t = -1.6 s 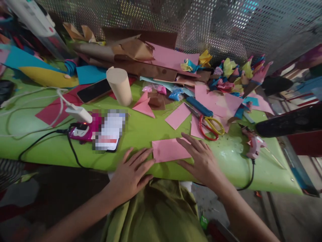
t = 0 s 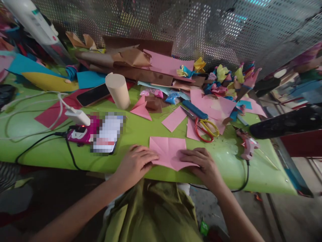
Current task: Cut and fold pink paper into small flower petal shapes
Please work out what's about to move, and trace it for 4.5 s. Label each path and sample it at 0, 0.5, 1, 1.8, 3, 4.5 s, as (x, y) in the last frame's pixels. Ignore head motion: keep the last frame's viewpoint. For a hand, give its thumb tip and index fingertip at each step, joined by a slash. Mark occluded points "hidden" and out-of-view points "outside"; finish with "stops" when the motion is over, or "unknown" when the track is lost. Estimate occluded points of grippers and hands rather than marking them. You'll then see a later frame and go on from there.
left hand: (152, 160)/(159, 160) (151, 150)/(151, 149) (151, 150)/(155, 148) (150, 146)/(154, 147) (157, 153)/(167, 147) (153, 174)/(155, 155)
right hand: (187, 162)/(179, 160) (185, 151)/(187, 146) (184, 153)/(178, 151) (185, 152)/(179, 148) (184, 151)/(179, 147) (172, 175)/(169, 156)

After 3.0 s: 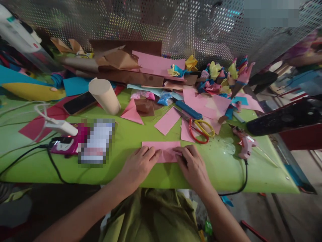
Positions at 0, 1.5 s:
left hand: (150, 160)/(160, 152) (147, 182)/(149, 162)
right hand: (178, 155)/(173, 151) (167, 182)/(163, 162)

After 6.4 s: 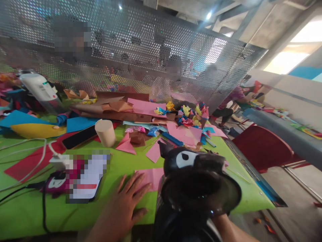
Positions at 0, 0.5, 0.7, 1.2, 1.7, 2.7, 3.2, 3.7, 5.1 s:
creased pink paper square: hidden (155, 177) (155, 176) (153, 178) (156, 179) (163, 145) (164, 153) (165, 152) (164, 159)
black flip-lid water bottle: hidden (232, 150) (245, 134) (239, 139) (240, 142) stops

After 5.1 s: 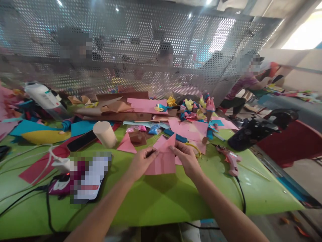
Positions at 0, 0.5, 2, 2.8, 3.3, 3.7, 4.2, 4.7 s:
creased pink paper square: (164, 157) (166, 166) (167, 167) (164, 159) (175, 150) (170, 151) (165, 146) (167, 146)
left hand: (160, 152)/(159, 156) (164, 157)/(160, 165) (166, 159)/(159, 165) (161, 154)/(158, 159) (159, 156)/(156, 161) (160, 154)/(159, 156) (154, 151)/(154, 155) (154, 151)/(154, 154)
right hand: (170, 147)/(169, 149) (173, 146)/(175, 150) (173, 146)/(177, 151) (183, 138)/(179, 141) (179, 142)/(179, 141) (174, 145)/(174, 146) (174, 145)/(176, 143) (169, 150)/(168, 150)

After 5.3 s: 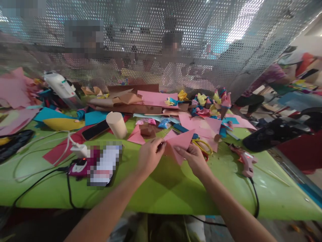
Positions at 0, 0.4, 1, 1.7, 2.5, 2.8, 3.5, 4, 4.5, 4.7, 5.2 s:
creased pink paper square: (179, 144) (178, 147) (179, 147) (184, 144) (189, 142) (189, 142) (186, 143) (185, 143) (187, 142) (188, 141) (190, 137)
left hand: (164, 144)/(166, 145) (166, 144)/(166, 146) (168, 145)/(169, 146) (171, 148)/(175, 139) (174, 159)/(180, 141) (174, 154)/(179, 141) (166, 149)/(175, 139) (167, 148)/(173, 139) (170, 147)/(175, 139) (169, 146)/(174, 138) (171, 147)/(175, 141)
right hand: (176, 147)/(173, 147) (174, 148)/(175, 151) (173, 149)/(172, 151) (175, 146)/(174, 143) (182, 140)/(182, 140) (182, 140)/(181, 140) (180, 141)/(181, 149) (179, 143)/(180, 152) (177, 143)/(179, 150) (177, 143)/(174, 151) (183, 141)/(185, 144)

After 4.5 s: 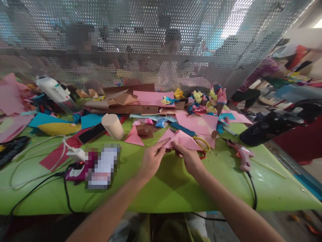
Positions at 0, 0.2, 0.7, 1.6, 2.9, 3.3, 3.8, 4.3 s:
creased pink paper square: (183, 141) (184, 140) (186, 135) (184, 139) (178, 146) (175, 148) (175, 149) (177, 155)
left hand: (166, 146)/(171, 138) (166, 145)/(170, 137) (168, 146)/(172, 140) (166, 144)/(168, 150) (165, 148)/(166, 146) (163, 146)/(166, 146) (164, 143)/(164, 145) (164, 148)/(168, 149)
right hand: (173, 142)/(177, 149) (174, 142)/(172, 150) (179, 140)/(182, 142) (172, 146)/(175, 144) (181, 141)/(182, 143) (179, 142)/(181, 144) (178, 145)/(180, 145) (174, 146)/(172, 149)

